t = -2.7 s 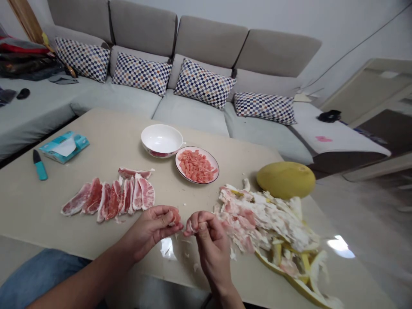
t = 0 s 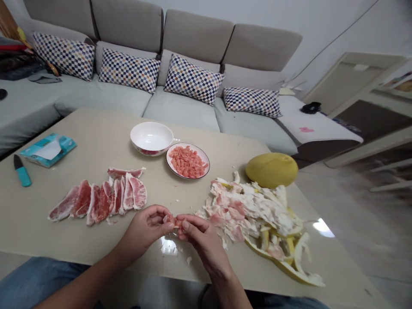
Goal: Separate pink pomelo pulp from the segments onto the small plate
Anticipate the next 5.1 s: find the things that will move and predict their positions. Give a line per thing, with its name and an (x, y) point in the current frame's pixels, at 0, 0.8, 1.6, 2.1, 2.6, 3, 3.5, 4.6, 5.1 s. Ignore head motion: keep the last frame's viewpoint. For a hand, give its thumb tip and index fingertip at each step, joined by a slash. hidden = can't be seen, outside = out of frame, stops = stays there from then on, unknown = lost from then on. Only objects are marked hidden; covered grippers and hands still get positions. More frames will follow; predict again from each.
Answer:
small pink pomelo piece: (176, 223) (173, 220) (174, 223) (171, 218) (169, 211) (166, 209) (171, 222) (174, 217) (172, 223)
left hand: (174, 223)/(172, 220) (174, 221)/(172, 216) (175, 225)/(172, 222) (172, 221)/(171, 214) (167, 211)/(170, 207) (165, 208)/(165, 204) (177, 229)/(172, 220) (170, 217)/(166, 213) (173, 219)/(173, 216)
right hand: (182, 222)/(177, 218) (192, 191)/(187, 188) (177, 220)/(171, 220) (176, 217)/(170, 214) (187, 193)/(185, 191) (190, 172)/(187, 170) (171, 224)/(172, 223) (179, 214)/(176, 217) (178, 225)/(172, 220)

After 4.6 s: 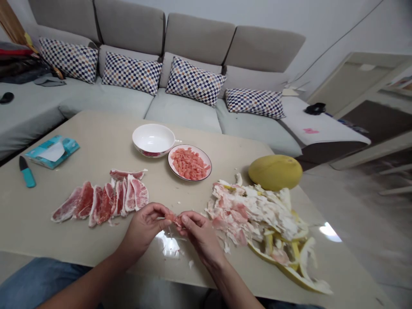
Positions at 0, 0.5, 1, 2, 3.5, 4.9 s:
small pink pomelo piece: (175, 220) (174, 226) (177, 222) (175, 222) (173, 226) (165, 217)
left hand: (172, 219)/(168, 215) (174, 222)/(174, 218) (175, 223)/(175, 219) (175, 226)/(170, 221) (172, 229)/(170, 225) (173, 222)/(172, 209)
right hand: (181, 217)/(178, 220) (179, 228)/(174, 222) (182, 219)/(179, 217) (181, 216)/(177, 219) (181, 221)/(179, 227) (184, 203)/(183, 199)

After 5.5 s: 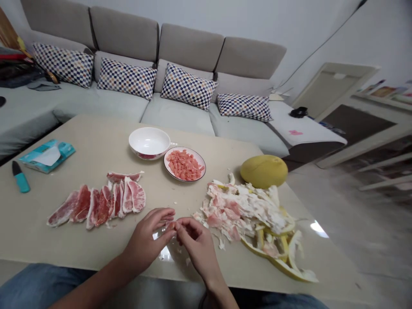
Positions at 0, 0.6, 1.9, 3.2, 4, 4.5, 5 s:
small pink pomelo piece: (173, 225) (177, 229) (179, 228) (179, 230) hidden hidden hidden
left hand: (172, 227)/(175, 213) (176, 226)/(179, 228) (176, 229)/(178, 230) (175, 230)/(177, 234) (162, 210)/(180, 217) (173, 227)/(184, 221) (173, 233)/(181, 225)
right hand: (174, 222)/(172, 228) (180, 224)/(181, 231) (182, 224)/(181, 233) (184, 226)/(185, 236) (235, 219)/(238, 221) (181, 228)/(175, 228) (172, 228)/(173, 235)

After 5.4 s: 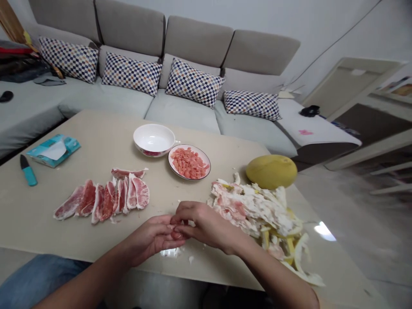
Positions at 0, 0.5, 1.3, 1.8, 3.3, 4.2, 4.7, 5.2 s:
left hand: (178, 231)/(187, 224) (176, 233)/(187, 223) (161, 201)/(178, 207) (148, 194)/(165, 191) (159, 208)/(173, 204) (193, 151)/(198, 152) (201, 153)/(200, 150) (187, 153)/(186, 149)
right hand: (177, 227)/(173, 229) (179, 221)/(177, 225) (211, 238)/(199, 229) (191, 242)/(182, 241) (207, 256)/(204, 248) (261, 231)/(249, 227) (268, 231)/(257, 223) (262, 230)/(250, 229)

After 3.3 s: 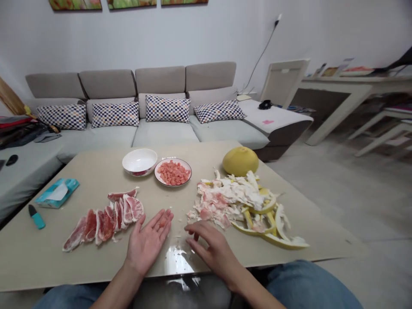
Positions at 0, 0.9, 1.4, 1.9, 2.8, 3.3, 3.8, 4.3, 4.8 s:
pink pomelo segment with white membrane: (122, 195) (122, 195) (122, 195) (122, 195) (122, 195) (122, 195) (123, 185) (190, 230) (183, 252)
left hand: (149, 214)/(163, 210) (168, 163)/(174, 163) (177, 163)/(177, 161) (167, 166)/(167, 163) (138, 196)/(140, 193) (117, 194)/(115, 189) (121, 185)/(119, 182) (178, 228)/(180, 229) (193, 263)/(191, 254)
right hand: (188, 238)/(185, 233) (232, 210)/(225, 211) (238, 209)/(230, 206) (234, 211)/(227, 213) (230, 213)/(223, 211) (223, 216)/(218, 205) (223, 219)/(217, 214) (207, 224)/(203, 217) unknown

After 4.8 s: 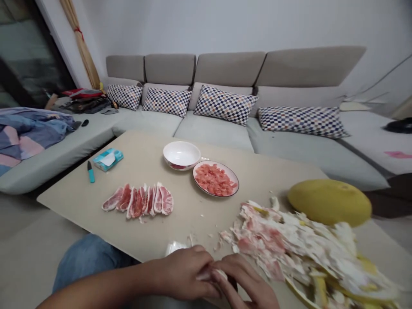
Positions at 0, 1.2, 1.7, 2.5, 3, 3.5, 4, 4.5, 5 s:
pink pomelo segment with white membrane: (209, 275) (221, 260) (233, 257) (228, 264) (237, 269) (240, 267) (219, 248) (212, 238) (206, 231)
left hand: (224, 301)/(221, 286) (206, 234)/(225, 250) (222, 262)/(232, 257) (211, 241)/(226, 252) (221, 255)/(224, 266) (217, 253)/(224, 260) (206, 245)/(209, 249) (198, 224)/(202, 225) (202, 234)/(204, 217)

